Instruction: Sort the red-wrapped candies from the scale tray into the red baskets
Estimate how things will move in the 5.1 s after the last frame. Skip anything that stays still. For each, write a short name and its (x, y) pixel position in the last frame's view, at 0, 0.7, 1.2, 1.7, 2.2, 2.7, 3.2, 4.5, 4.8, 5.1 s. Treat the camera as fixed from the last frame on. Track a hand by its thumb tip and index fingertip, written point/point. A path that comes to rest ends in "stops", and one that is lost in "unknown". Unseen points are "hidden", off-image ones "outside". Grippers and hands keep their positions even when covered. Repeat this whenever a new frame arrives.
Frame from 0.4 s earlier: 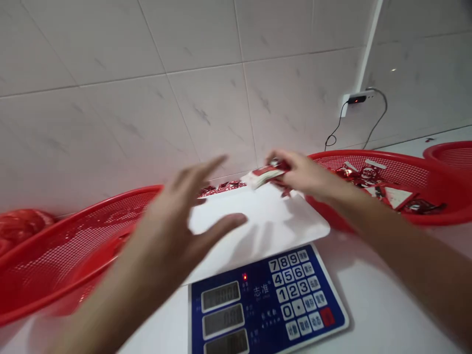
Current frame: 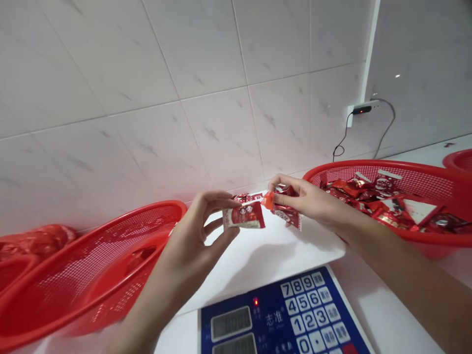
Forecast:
red and cream wrapped candy: (244, 215) (237, 207) (243, 212) (246, 218) (246, 218) (250, 215) (239, 226) hidden hidden hidden
orange-red candy with gold lettering: (268, 201) (256, 203) (264, 207) (263, 211) (263, 211) (265, 212) (264, 217) (243, 218) (248, 222) (250, 223)
red candy packet marked 520: (288, 213) (284, 227) (289, 225) (287, 225) (286, 226) (286, 225) (286, 229) (261, 232) (273, 236) (274, 238)
red candy packet with double-happiness emblem: (285, 192) (279, 189) (282, 191) (278, 195) (279, 197) (280, 200) (277, 205) (261, 208) (269, 210) (270, 212)
small red candy with yellow characters: hidden hidden hidden hidden hidden hidden hidden (279, 233) (286, 240) (293, 247)
left hand: (242, 220)/(235, 203) (242, 213)/(235, 202) (246, 214)/(239, 206) (245, 219)/(239, 212) (244, 218)/(241, 212) (249, 225)/(254, 210) (231, 211)/(222, 241) (245, 224)/(241, 214) (250, 228)/(251, 227) (253, 227)/(253, 230)
right hand: (259, 202)/(272, 196) (248, 199)/(263, 201) (259, 205)/(269, 202) (260, 212)/(266, 203) (259, 214)/(266, 204) (262, 219)/(268, 203) (260, 225)/(266, 209) (247, 223)/(250, 200) (251, 232)/(254, 209) (246, 233)/(254, 215)

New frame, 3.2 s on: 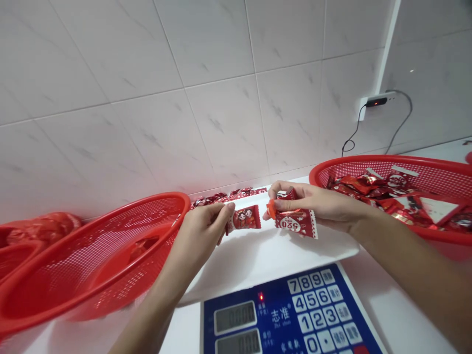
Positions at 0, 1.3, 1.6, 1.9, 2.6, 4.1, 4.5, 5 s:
orange-red candy with gold lettering: (271, 208) (249, 209) (254, 214) (256, 214) (255, 216) (255, 233) stops
red candy packet marked 520: (296, 222) (269, 224) (281, 229) (282, 231) (289, 212) (269, 220) (262, 220) (253, 228)
red candy packet with double-happiness emblem: (286, 196) (269, 199) (278, 201) (278, 203) (287, 187) (291, 200) (299, 222) (287, 210)
small red candy with yellow characters: hidden (288, 225) (295, 233) (303, 241) (305, 228) (321, 228) (317, 229) (315, 228)
left hand: (236, 202)/(226, 233) (251, 215)/(246, 206) (256, 220)/(256, 219) (260, 219)/(259, 222) (244, 221)/(252, 230) (268, 221)/(261, 237) (253, 209)/(254, 223) (250, 201)/(254, 207)
right hand: (268, 216)/(273, 201) (255, 213)/(257, 191) (259, 223)/(260, 201) (252, 225)/(260, 207) (258, 197)/(270, 188) (261, 221)/(277, 221) (256, 217)/(274, 226) (248, 206)/(269, 221)

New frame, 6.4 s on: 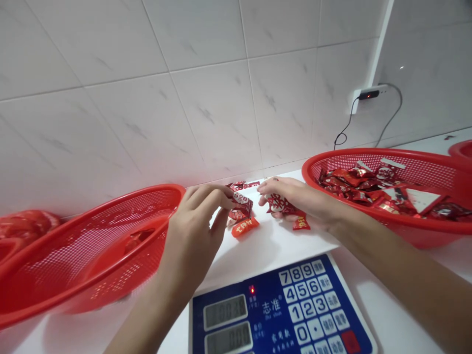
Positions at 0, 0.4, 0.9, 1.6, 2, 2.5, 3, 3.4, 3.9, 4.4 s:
red candy packet marked 520: (241, 203) (242, 203) hidden hidden hidden hidden hidden hidden (267, 206) (267, 206)
red candy packet with double-happiness emblem: (279, 205) (270, 195) (254, 209) (248, 205) (248, 202) (245, 198) (247, 200) (248, 212) (238, 214) hidden
small red candy with yellow characters: (301, 223) (295, 222) (298, 229) (302, 227) (307, 224) (306, 223) (302, 216) (300, 212) (297, 207) (251, 207)
left hand: (226, 203)/(235, 214) (232, 209)/(237, 219) (249, 204)/(244, 205) (243, 194)/(240, 213) (242, 195)/(238, 209) (236, 194)/(240, 198) (228, 187)/(233, 191) (249, 204)/(244, 211) (253, 216)/(247, 211) (252, 205)/(253, 220)
right hand: (253, 189)/(261, 195) (254, 188)/(256, 192) (238, 193)/(241, 205) (244, 223)/(250, 205) (247, 216)/(248, 202) (250, 180)/(249, 217) (253, 219)/(241, 192) (253, 224)/(237, 204) (277, 151)/(272, 159) (247, 211)/(252, 199)

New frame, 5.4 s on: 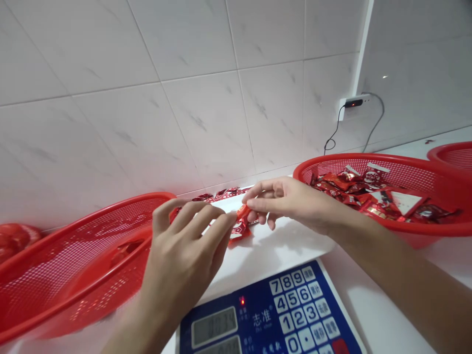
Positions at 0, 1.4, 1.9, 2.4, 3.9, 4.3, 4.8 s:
red candy packet with double-happiness emblem: hidden (241, 217) (218, 207) (224, 225) hidden hidden hidden
small red candy with yellow characters: (243, 211) (264, 231) stops
dark red and black wrapped candy: hidden hidden hidden (317, 158) (241, 221) (238, 214) (238, 207)
left hand: (230, 219)/(233, 221) (227, 229)/(235, 233) (198, 212)/(196, 219) (216, 222)/(221, 220) (226, 222)/(230, 240) (221, 212)/(223, 217) (220, 217)/(228, 233)

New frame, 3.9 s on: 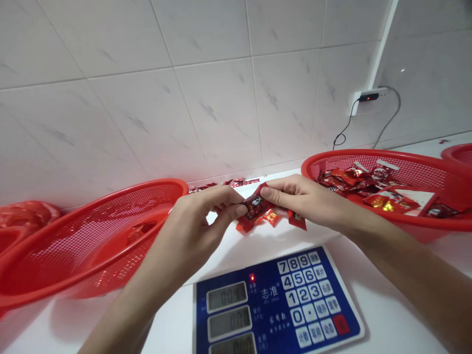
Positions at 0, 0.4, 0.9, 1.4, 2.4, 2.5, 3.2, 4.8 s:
dark red and black wrapped candy: (255, 204) (252, 198) (253, 191) (253, 189) hidden hidden hidden hidden
small red candy with round logo: (296, 219) (295, 213) (297, 213) (292, 211) (256, 200) (256, 200) (252, 198) hidden
left hand: (241, 204)/(244, 220) (236, 195)/(238, 200) (235, 199)/(242, 214) (236, 199)/(239, 210) (247, 208)/(252, 196) (248, 208)/(251, 196) (239, 195)/(240, 205) (234, 197)/(237, 197)
right hand: (247, 193)/(268, 214) (253, 176)/(277, 210) (251, 204)/(249, 203) (251, 191)/(259, 197) (259, 198)/(256, 187) (258, 199)/(257, 188) (248, 194)/(248, 197) (336, 195)/(329, 195)

